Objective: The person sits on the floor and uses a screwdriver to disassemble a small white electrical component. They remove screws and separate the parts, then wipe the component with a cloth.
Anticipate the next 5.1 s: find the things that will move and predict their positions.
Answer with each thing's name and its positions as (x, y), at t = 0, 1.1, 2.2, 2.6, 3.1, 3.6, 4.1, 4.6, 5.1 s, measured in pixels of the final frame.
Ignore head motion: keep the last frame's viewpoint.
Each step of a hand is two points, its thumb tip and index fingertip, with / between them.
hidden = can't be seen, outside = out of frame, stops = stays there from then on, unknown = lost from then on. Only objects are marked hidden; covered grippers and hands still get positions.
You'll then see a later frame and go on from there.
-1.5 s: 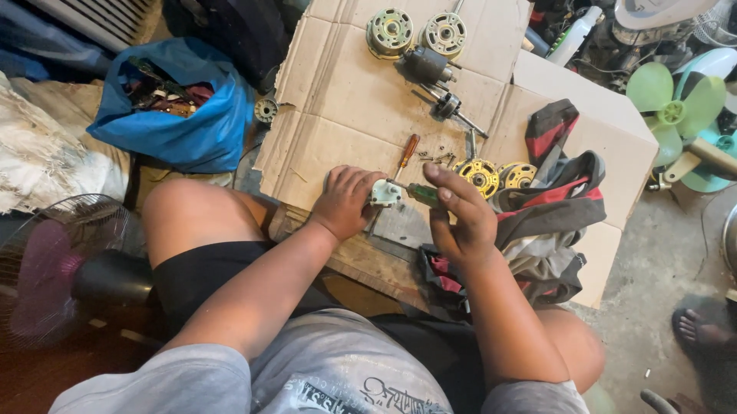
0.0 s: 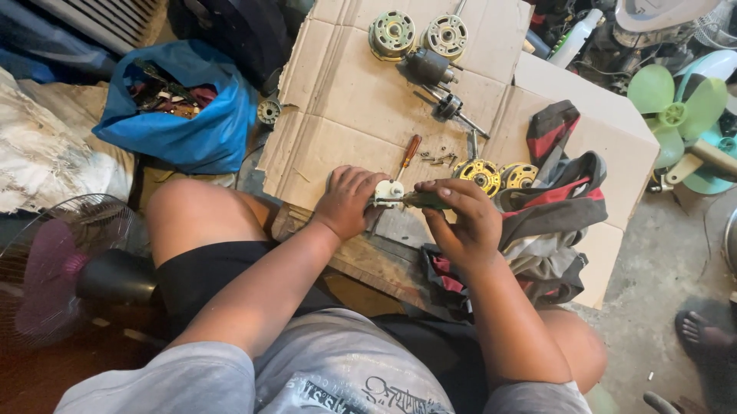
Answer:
green-handled screwdriver: (412, 200) (413, 198) (403, 210) (406, 212) (405, 215) (405, 216) (398, 221) stops
right hand: (422, 208)/(437, 191) (427, 202)/(442, 186) (409, 222)/(416, 217) (409, 228)/(423, 223) (406, 235)/(415, 227) (413, 235)/(419, 226) (400, 244)/(406, 231) (409, 236)/(409, 230) (408, 233)/(404, 228)

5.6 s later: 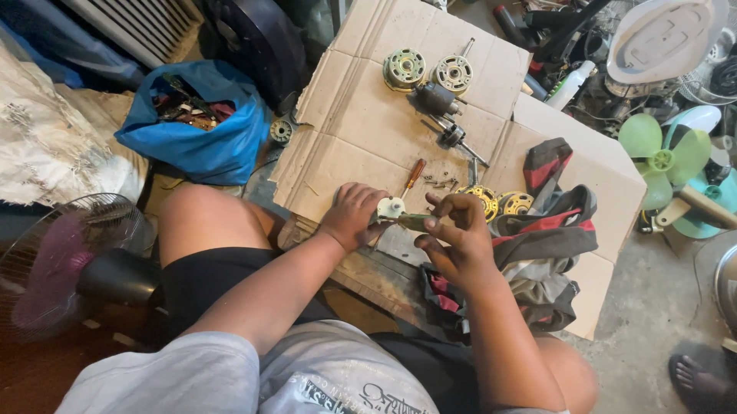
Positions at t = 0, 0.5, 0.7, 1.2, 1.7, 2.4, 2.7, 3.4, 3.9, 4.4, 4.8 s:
small white plastic gearbox: (390, 209) (391, 209) (389, 208) (390, 208) (391, 209) (393, 211) (392, 210) (373, 202) (368, 203) (371, 202) (373, 199)
green-handled screwdriver: (407, 221) (403, 231) (401, 228) (400, 230) (399, 232) (400, 229) (403, 230) (482, 216) (430, 224) stops
left hand: (385, 226)/(389, 195) (388, 224)/(389, 195) (387, 223)/(388, 194) (389, 224)/(389, 195) (388, 226)/(389, 195) (381, 227)/(389, 196) (391, 226)/(389, 197) (379, 221)/(370, 188) (373, 226)/(361, 203) (375, 227)/(362, 188) (368, 214)/(358, 184)
right hand: (418, 239)/(425, 222) (404, 246)/(416, 235) (406, 244)/(410, 235) (398, 252)/(411, 233) (393, 250)/(411, 240) (391, 243)/(414, 231) (391, 239)/(422, 229) (482, 228)/(512, 243) (423, 251)/(444, 252) stops

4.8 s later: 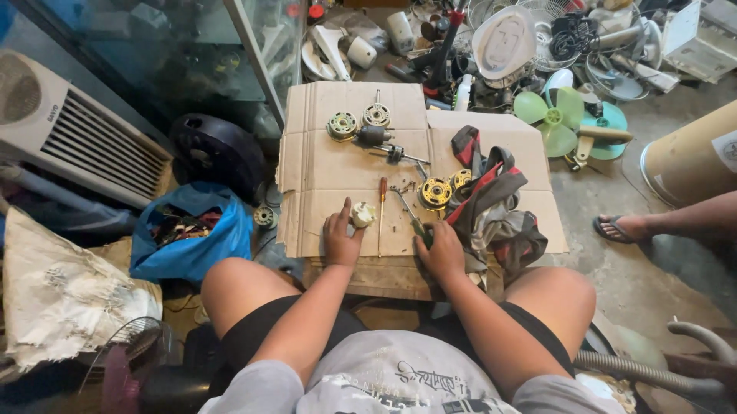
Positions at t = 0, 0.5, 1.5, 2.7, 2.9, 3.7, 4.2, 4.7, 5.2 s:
small white plastic gearbox: (363, 214) (350, 179) (350, 179) (350, 179) (350, 179) (350, 179) (350, 179) (350, 179) hidden
round brass-colored motor end cover: (342, 125) (342, 125) (357, 95) (332, 168) (324, 168) (320, 171) (317, 172) (326, 174) (342, 188)
red, gray and black striped cloth: (492, 206) (492, 206) (492, 206) (484, 203) (498, 203) hidden hidden (549, 195) (414, 239)
left hand: (364, 224)/(348, 201) (354, 211)/(325, 183) (303, 138)/(298, 131) (302, 154)/(317, 156) (290, 155)/(312, 157) (289, 158)/(317, 150) (286, 157)/(315, 149) (297, 156)/(322, 150) (318, 166)/(333, 163)
right hand: (418, 238)/(428, 227) (418, 234)/(426, 222) (355, 73)/(339, 82) (474, 195)/(498, 194) (526, 186)/(530, 192) unknown

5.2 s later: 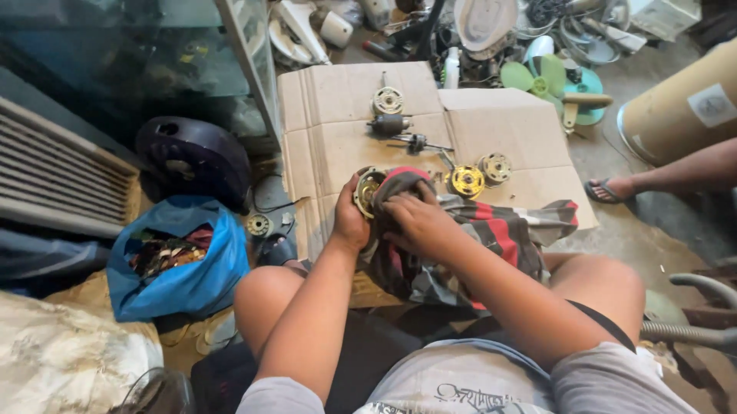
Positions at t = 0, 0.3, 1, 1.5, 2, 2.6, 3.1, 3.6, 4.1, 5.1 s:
round brass-colored motor end cover: (372, 193) (364, 191) (353, 212) (356, 216) (378, 214) (383, 213) (385, 196) (391, 199) (381, 201) (387, 202)
left hand: (355, 174)/(370, 169) (341, 174)/(362, 167) (334, 187)/(367, 190) (340, 192)/(373, 197) (354, 171)/(397, 197) (350, 176)/(396, 191) (364, 175)/(388, 165) (371, 176)/(394, 175) (355, 183)/(378, 174) (365, 188)/(385, 177)
right hand: (383, 235)/(383, 205) (425, 217)/(425, 209) (438, 206)/(442, 195) (437, 207)/(437, 197) (403, 214)/(405, 204) (406, 215)/(410, 202) (417, 198)/(415, 180) (383, 238)/(389, 190) (383, 243)/(377, 197) (388, 239)/(389, 193)

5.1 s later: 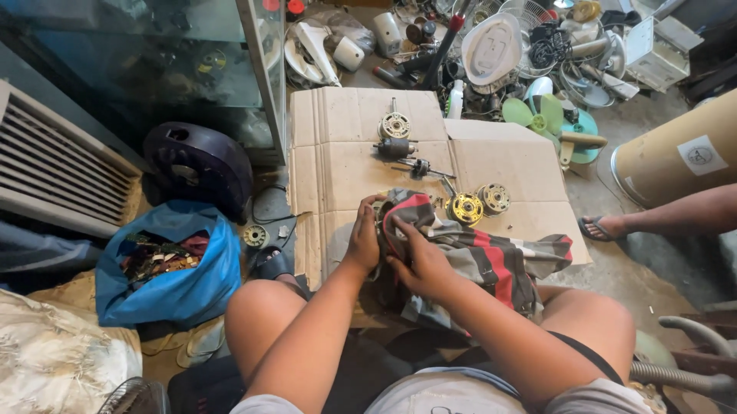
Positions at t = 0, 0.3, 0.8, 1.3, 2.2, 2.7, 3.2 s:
round brass-colored motor end cover: (389, 225) (376, 211) (391, 213) (395, 209) (396, 217) (398, 219) (398, 210)
red, gray and black striped cloth: (470, 256) (483, 264) (479, 257) (480, 253) (479, 249) (482, 252) (482, 255)
left hand: (369, 210)/(389, 201) (359, 198)/(382, 193) (385, 186)/(409, 188) (378, 187)/(404, 191) (388, 194)/(412, 200) (385, 198)/(405, 202) (388, 185)/(414, 188)
right hand: (387, 261)/(392, 216) (425, 230)/(432, 197) (387, 242)/(405, 190) (389, 243)/(399, 196) (394, 246)/(410, 192) (411, 248)/(400, 213) (397, 234)/(401, 212)

